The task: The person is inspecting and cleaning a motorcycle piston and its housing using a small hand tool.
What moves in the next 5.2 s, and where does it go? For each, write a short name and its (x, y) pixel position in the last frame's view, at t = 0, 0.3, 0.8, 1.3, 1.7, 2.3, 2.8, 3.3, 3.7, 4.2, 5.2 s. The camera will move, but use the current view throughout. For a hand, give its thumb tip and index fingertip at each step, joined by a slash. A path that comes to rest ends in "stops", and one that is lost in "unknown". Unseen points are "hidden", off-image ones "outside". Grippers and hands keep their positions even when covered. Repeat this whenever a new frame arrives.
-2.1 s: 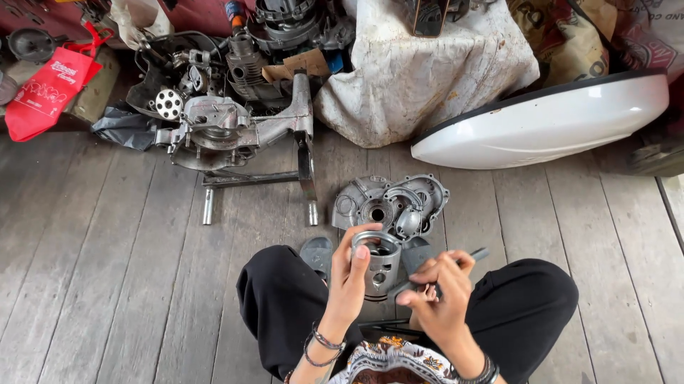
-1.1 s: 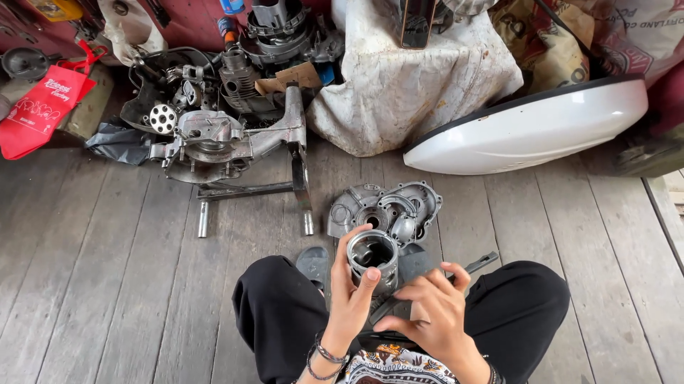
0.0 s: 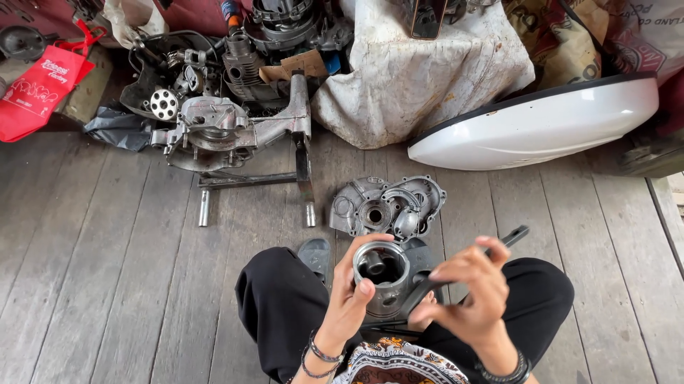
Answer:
silver metal piston: (382, 273) (387, 276) (396, 268) (410, 268) (410, 270) (409, 268) (412, 269) (410, 269) (408, 276) (404, 276) (400, 286)
long dark gray hand tool: (454, 270) (457, 272) (462, 271) (464, 282) (476, 271) (464, 284) (470, 284) (475, 277) (463, 277) (454, 280) (453, 286)
left hand: (375, 278)/(390, 240) (394, 288)/(395, 242) (403, 282)/(394, 235) (408, 275)/(408, 235) (411, 278)/(407, 237) (413, 277)/(404, 236) (418, 278)/(408, 237) (412, 273)/(406, 236) (403, 277)/(408, 242) (393, 272)/(405, 240) (383, 263)/(411, 252)
right hand: (405, 314)/(430, 279) (412, 307)/(450, 266) (416, 307)/(458, 266) (413, 320)/(455, 280) (437, 303)/(474, 265) (408, 318)/(452, 282) (420, 313)/(461, 281) (428, 304)/(470, 274) (431, 310)/(456, 275) (427, 305)/(449, 290) (423, 313)/(451, 296)

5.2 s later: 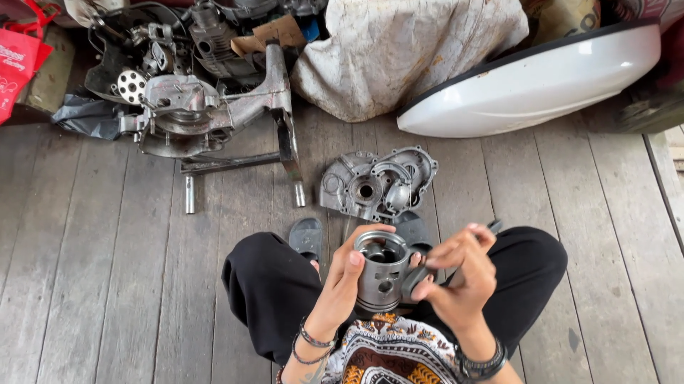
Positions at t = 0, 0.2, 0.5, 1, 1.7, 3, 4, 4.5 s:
silver metal piston: (379, 270) (378, 271) (376, 269) (373, 269) (367, 266) (343, 250) (312, 255) (330, 264)
long dark gray hand tool: (436, 265) (438, 257) (431, 264) (428, 262) (420, 250) (405, 262) (376, 264) (382, 285)
left hand: (359, 248)/(392, 233) (355, 247)/(388, 233) (348, 245)/(389, 233) (342, 245)/(386, 230) (341, 246)/(377, 227) (370, 265)/(347, 215) (334, 268)/(298, 227) (361, 281)/(327, 233)
right hand: (406, 296)/(434, 274) (396, 286)/(434, 270) (401, 289)/(430, 273) (398, 288)/(424, 272) (396, 275)/(421, 259) (367, 292)/(392, 271) (362, 270)/(366, 254) (369, 289)/(380, 288)

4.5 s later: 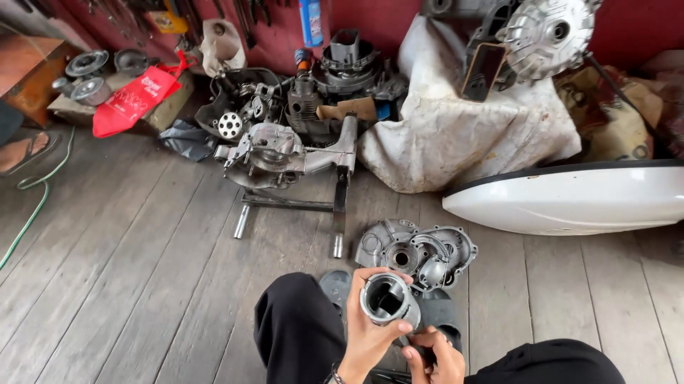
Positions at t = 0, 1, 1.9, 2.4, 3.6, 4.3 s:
silver metal piston: (388, 302) (399, 319) (393, 297) (406, 312) (386, 315) (397, 324)
long dark gray hand tool: (419, 348) (431, 330) (417, 352) (443, 328) (439, 348) (453, 352)
left hand: (416, 323)/(389, 274) (430, 350)/(406, 283) (426, 330)/(394, 264) (420, 327)/(416, 272) (383, 298)/(402, 280) (400, 314)/(415, 288)
right hand: (405, 348)/(416, 349) (428, 320)/(429, 329) (415, 341)/(419, 347) (441, 331)/(442, 331) (421, 343)/(430, 351) (455, 351)/(458, 336)

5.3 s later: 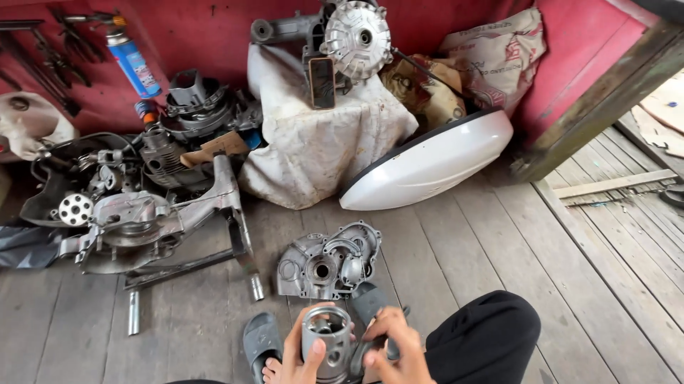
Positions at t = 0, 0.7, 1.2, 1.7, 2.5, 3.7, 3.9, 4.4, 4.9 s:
silver metal piston: (327, 341) (341, 337) (329, 332) (331, 351) (335, 347) (336, 340) (331, 343) (336, 352) (339, 346)
long dark gray hand tool: (376, 342) (376, 329) (374, 331) (361, 357) (388, 351) (376, 348) (373, 356) (386, 346) (381, 353)
left hand: (323, 340)/(329, 306) (336, 340)/(334, 301) (331, 343)/(325, 305) (320, 357)/(324, 332) (324, 346)/(330, 321) (334, 346)/(325, 304) (328, 347)/(326, 312) (335, 359)/(336, 318) (336, 355)/(335, 312)
right hand: (364, 354)/(366, 340) (365, 337)/(368, 329) (355, 347)/(366, 336) (368, 358)/(376, 363) (383, 353)/(386, 353) (367, 350)/(375, 346) (364, 360)/(374, 359) (375, 356)/(383, 349) (376, 354)/(382, 350)

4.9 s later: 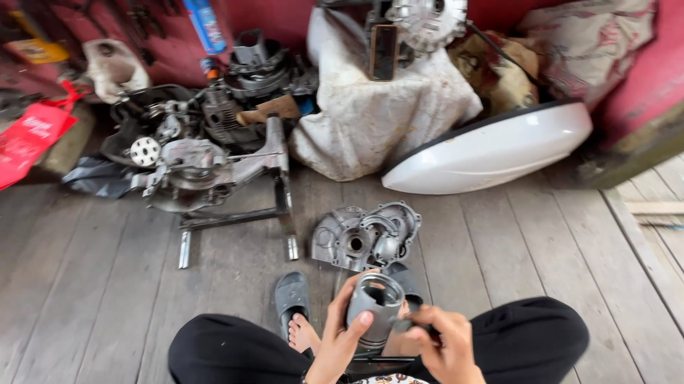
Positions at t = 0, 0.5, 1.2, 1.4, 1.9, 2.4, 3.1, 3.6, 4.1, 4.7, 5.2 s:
silver metal piston: (374, 308) (372, 309) (369, 307) (369, 310) (367, 311) (361, 316) (367, 319) (367, 324) (365, 334) stops
long dark gray hand tool: (415, 324) (415, 314) (411, 321) (415, 312) (414, 312) (409, 312) (412, 314) (408, 319) (416, 314) stops
left hand: (371, 315)/(374, 277) (368, 313)/(372, 275) (363, 309)/(369, 273) (360, 309)/(372, 273) (352, 311)/(372, 275) (340, 304)/(375, 286) (343, 299)/(381, 284) (367, 324)/(370, 298) (354, 325)/(375, 303) (359, 334)/(373, 305) (355, 333)/(375, 304)
right hand: (410, 324)/(416, 321) (414, 311)/(418, 312) (407, 317)/(409, 318) (414, 309)/(417, 312) (411, 309)/(414, 315) (403, 309)/(403, 315) (408, 316)/(408, 311) (401, 329)/(403, 316) (408, 323)/(410, 313) (408, 328)/(411, 317) (411, 319)/(412, 310)

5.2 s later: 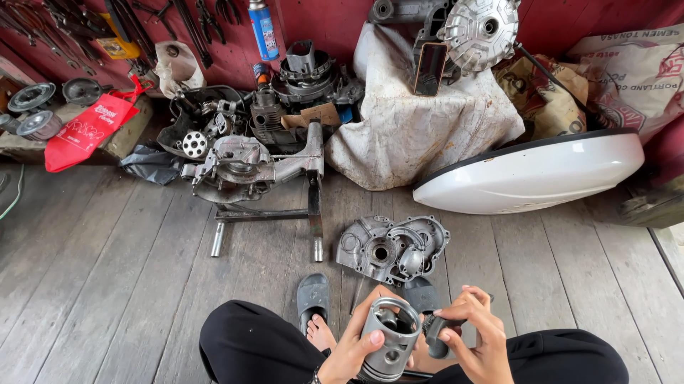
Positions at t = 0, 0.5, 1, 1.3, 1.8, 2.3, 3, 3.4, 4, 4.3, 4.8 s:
silver metal piston: (391, 337) (392, 336) (390, 327) (392, 326) (391, 315) (402, 318) (376, 334) (345, 352) (316, 352) (317, 357) (337, 359)
long dark gray hand tool: (445, 325) (443, 327) (443, 317) (445, 314) (446, 309) (456, 318) (416, 342) (405, 334) (367, 328) (365, 339) (380, 344)
left hand: (382, 333)/(402, 309) (386, 331)/(402, 306) (391, 334)/(394, 297) (395, 332)/(396, 291) (387, 319)/(390, 280) (401, 329)/(401, 287) (371, 335)/(372, 298) (342, 355)/(337, 315) (329, 363)/(320, 330) (329, 363)/(316, 334) (339, 363)/(333, 337)
right hand: (437, 330)/(439, 321) (435, 337)/(439, 328) (431, 328)/(435, 319) (434, 325)/(438, 317) (429, 325)/(433, 313) (439, 336)/(446, 324) (408, 354)/(415, 340) (409, 319)/(411, 318) (375, 333)/(377, 347) (368, 340)/(371, 349) (381, 339)/(384, 345)

